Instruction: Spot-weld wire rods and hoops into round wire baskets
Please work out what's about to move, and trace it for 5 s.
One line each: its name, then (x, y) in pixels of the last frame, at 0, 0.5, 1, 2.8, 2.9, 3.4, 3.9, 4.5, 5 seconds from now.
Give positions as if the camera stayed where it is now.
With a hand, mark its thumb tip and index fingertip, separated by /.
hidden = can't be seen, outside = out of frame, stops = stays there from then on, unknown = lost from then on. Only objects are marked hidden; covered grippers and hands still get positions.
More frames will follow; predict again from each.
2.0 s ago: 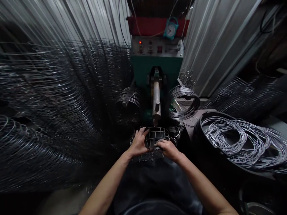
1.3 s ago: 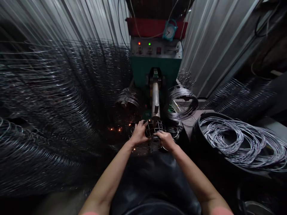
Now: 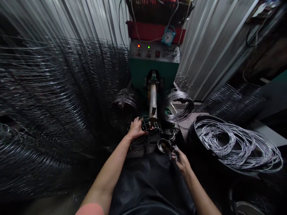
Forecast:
round wire basket: (145, 129) (146, 130) (145, 129) (148, 140) (148, 139) (150, 140) (148, 136) (149, 131) (147, 130)
left hand: (147, 133)/(143, 119) (139, 140)/(134, 121) (138, 136)/(133, 122) (148, 142)/(147, 130) (148, 143)/(147, 130) (148, 142)/(148, 130) (147, 136)/(147, 125) (149, 131)/(145, 121) (138, 141)/(131, 123)
right hand: (173, 149)/(174, 147) (177, 157)/(176, 155) (175, 169)/(175, 166) (154, 143)/(150, 141) (153, 144)/(149, 142) (153, 144)/(150, 142) (153, 137)/(149, 135) (162, 148)/(161, 146) (179, 158)/(178, 157)

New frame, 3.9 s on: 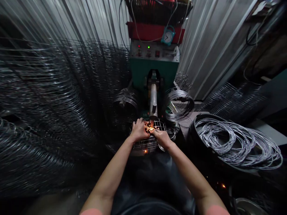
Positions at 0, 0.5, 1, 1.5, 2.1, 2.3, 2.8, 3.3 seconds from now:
round wire basket: (149, 134) (150, 129) (148, 128) (147, 137) (148, 146) (150, 144) (151, 143) (150, 138)
left hand: (148, 134)/(148, 123) (149, 129)/(145, 119) (140, 139)/(132, 121) (139, 148)/(131, 132) (145, 153)/(142, 134) (146, 150)/(142, 132) (146, 148)/(143, 130) (146, 142)/(145, 126)
right hand: (154, 135)/(150, 133) (163, 145)/(162, 143) (179, 154)/(178, 154) (171, 164)/(169, 162) (151, 151)/(148, 149) (153, 150)/(149, 147) (153, 147)/(150, 146) (152, 139)/(151, 138)

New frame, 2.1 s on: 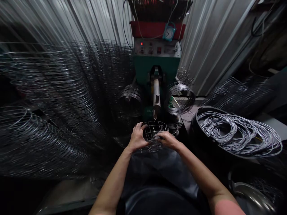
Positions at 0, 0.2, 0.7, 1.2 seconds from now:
round wire basket: (152, 136) (154, 134) (155, 133) (154, 129)
left hand: (150, 142)/(147, 125) (150, 140)/(147, 124) (150, 138)/(148, 123) (151, 133)/(149, 119)
right hand: (155, 140)/(153, 138) (157, 140)/(153, 136) (157, 137)/(154, 136) (156, 130)/(154, 130)

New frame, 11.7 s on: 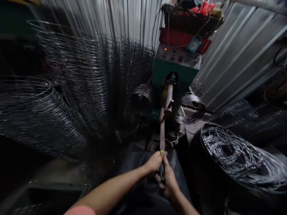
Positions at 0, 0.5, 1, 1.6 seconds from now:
long flat metal file: (162, 142) (163, 142) (170, 135) (167, 137)
left hand: (169, 147)/(165, 153) (170, 142)/(166, 148) (176, 142)/(173, 148) (173, 142)/(171, 149)
right hand: (165, 150)/(160, 163) (165, 145)/(160, 159) (171, 141)/(168, 150) (168, 145)/(165, 153)

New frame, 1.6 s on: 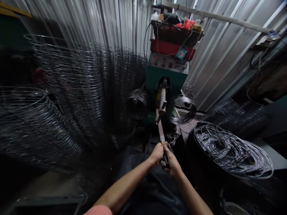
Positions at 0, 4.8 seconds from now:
right hand: (163, 143)/(161, 151) outside

